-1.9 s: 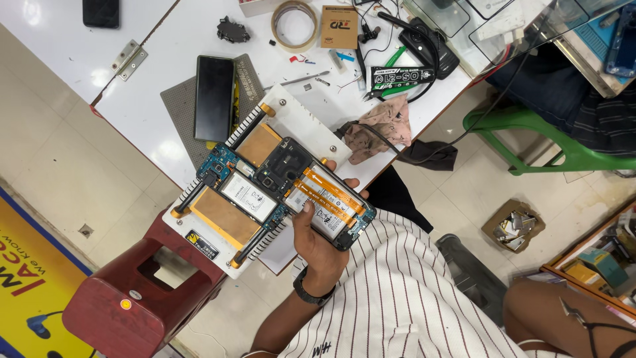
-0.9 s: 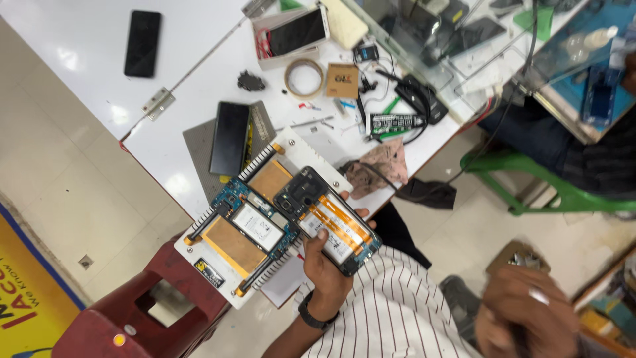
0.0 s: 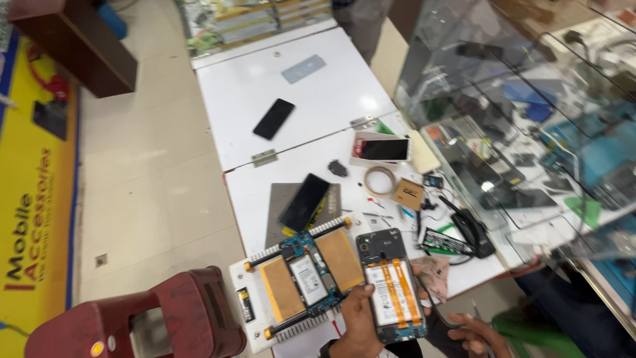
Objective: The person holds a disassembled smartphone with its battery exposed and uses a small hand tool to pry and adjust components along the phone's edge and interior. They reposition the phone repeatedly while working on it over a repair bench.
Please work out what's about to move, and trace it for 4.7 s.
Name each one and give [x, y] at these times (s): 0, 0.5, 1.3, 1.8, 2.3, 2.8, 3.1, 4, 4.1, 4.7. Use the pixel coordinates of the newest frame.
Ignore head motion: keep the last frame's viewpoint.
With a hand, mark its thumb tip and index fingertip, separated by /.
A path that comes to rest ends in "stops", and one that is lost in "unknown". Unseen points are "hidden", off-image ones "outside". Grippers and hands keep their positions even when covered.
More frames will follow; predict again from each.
opened smartphone with exposed battery: [391, 285] [395, 285] [412, 291] [396, 274] [397, 281] [397, 290] [391, 289] [398, 283] [401, 286] [405, 286]
black tweezers: hidden [445, 327] outside outside outside outside outside outside outside outside
small blue charging circuit board: [407, 332] [416, 333] [446, 350] [430, 329] [435, 333] [433, 345] [428, 342] [419, 325] [421, 326] [423, 329]
left hand: [370, 285]/[405, 264] [371, 270]/[415, 262] [367, 268]/[437, 253] [356, 253]/[421, 237] [354, 264]/[419, 249] [369, 315]/[421, 263] [366, 308]/[412, 264] [368, 272]/[415, 267] [372, 272]/[418, 268] [379, 270]/[424, 268]
right hand: [468, 326]/[461, 299] [416, 321]/[411, 300] outside outside [444, 356]/outside outside outside outside outside outside/[444, 356]

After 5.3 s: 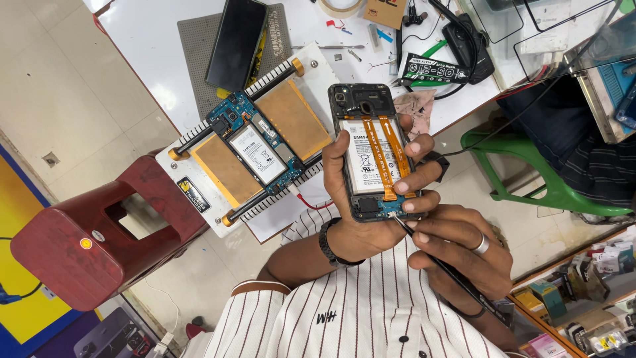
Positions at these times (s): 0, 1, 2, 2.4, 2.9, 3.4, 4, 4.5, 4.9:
opened smartphone with exposed battery: [374, 153] [372, 157] [372, 158] [373, 157] [369, 154] [360, 150] [358, 151] stops
black tweezers: [450, 271] [446, 279] [447, 280] [448, 280] [450, 283] [440, 280] [438, 280] [437, 282] [434, 286]
small blue charging circuit board: [392, 207] [391, 212] [390, 212] [390, 214] [393, 220] [382, 218] [380, 218] stops
left hand: [340, 134]/[404, 127] [339, 138]/[402, 133] [339, 139]/[401, 136] [339, 140]/[403, 135] [329, 157]/[407, 121] [312, 151]/[399, 112] [318, 149]/[394, 116] [317, 150]/[393, 121] [313, 148]/[392, 121]
right hand: [403, 259]/[415, 234] [400, 266]/[415, 242] [399, 265]/[414, 243] [400, 266]/[413, 245] [403, 276]/[413, 252] [398, 275]/[407, 247] [396, 273]/[402, 249] [393, 275]/[401, 251] [389, 280]/[400, 253]

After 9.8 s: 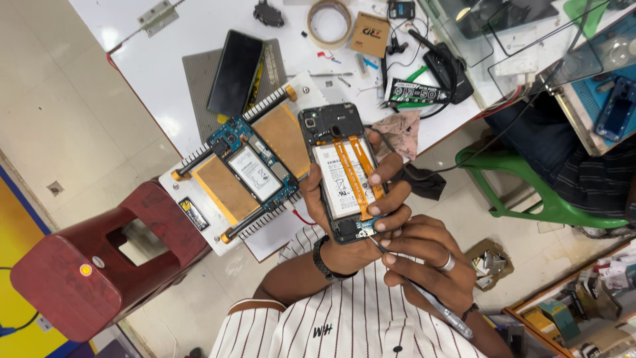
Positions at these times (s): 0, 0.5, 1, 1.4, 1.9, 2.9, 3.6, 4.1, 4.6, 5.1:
opened smartphone with exposed battery: [344, 174] [303, 146] [286, 49] [286, 54] [274, 56] [253, 70] stops
black tweezers: [419, 287] [426, 260] [345, 82] [344, 97] [331, 141] [318, 150] [320, 146] [324, 150] stops
small blue charging circuit board: [366, 226] [339, 199] [321, 158] [310, 132] [299, 105] [280, 105] [280, 107] stops
left hand: [311, 164]/[375, 139] [290, 148]/[329, 103] [293, 40]/[301, 30] [289, 42]/[305, 24] [266, 40]/[299, 25] [235, 53]/[269, 43] [237, 54]/[270, 45] [235, 56]/[269, 46] [236, 55]/[276, 41] [232, 55]/[274, 38]
right hand: [378, 274]/[387, 256] [384, 251]/[394, 225] [324, 70]/[320, 52] [326, 73]/[326, 57] [312, 119]/[316, 110] [302, 141]/[302, 126] [302, 136]/[303, 124] [301, 137]/[302, 125] [307, 138]/[309, 126] [309, 138]/[310, 127]

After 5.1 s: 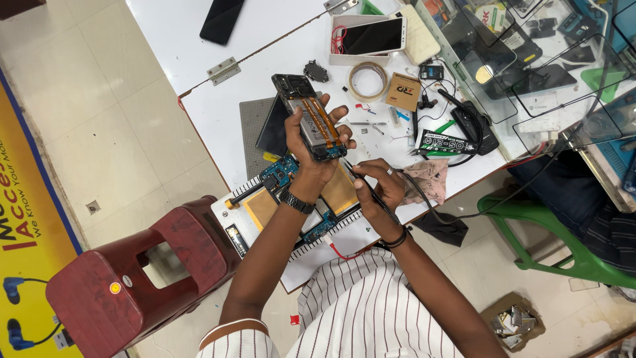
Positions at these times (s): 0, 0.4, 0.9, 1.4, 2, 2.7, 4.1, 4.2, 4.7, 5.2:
opened smartphone with exposed battery: [310, 117] [311, 117] [313, 118] [315, 118] [318, 117] [313, 118] [323, 124] [322, 124] [323, 125] [327, 126]
black tweezers: [371, 191] [372, 191] [373, 186] [388, 175] [391, 175] [386, 177] [379, 190] stops
small blue charging circuit board: [334, 151] [333, 152] [336, 149] [361, 132] [364, 128] [360, 130] [368, 136] [369, 135] [369, 137] [372, 143]
left hand: [295, 106]/[330, 93] [296, 106]/[333, 95] [299, 105]/[336, 97] [303, 104]/[337, 100] [308, 104]/[342, 97] [302, 106]/[340, 96] [305, 111]/[352, 98] [305, 112]/[352, 99] [306, 112]/[353, 100] [313, 114]/[358, 102]
right hand: [356, 178]/[356, 168] [355, 179]/[356, 168] [358, 174]/[357, 163] [376, 156]/[370, 147] [378, 151]/[373, 142] [374, 154]/[369, 144] [365, 175]/[369, 165] [365, 173]/[369, 164] [367, 171]/[369, 164] [373, 175]/[374, 168]

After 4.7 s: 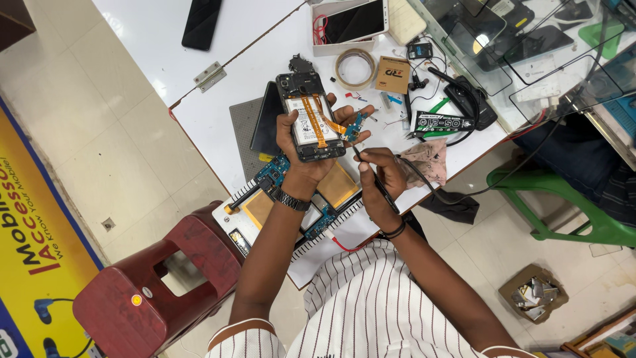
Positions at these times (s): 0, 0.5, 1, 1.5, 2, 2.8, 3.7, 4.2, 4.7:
left hand: [291, 105]/[337, 87] [299, 106]/[342, 89] [298, 107]/[340, 88] [297, 106]/[338, 88] [295, 105]/[335, 87] [296, 104]/[336, 87] [295, 114]/[332, 100] [302, 107]/[341, 92] [297, 114]/[335, 103]

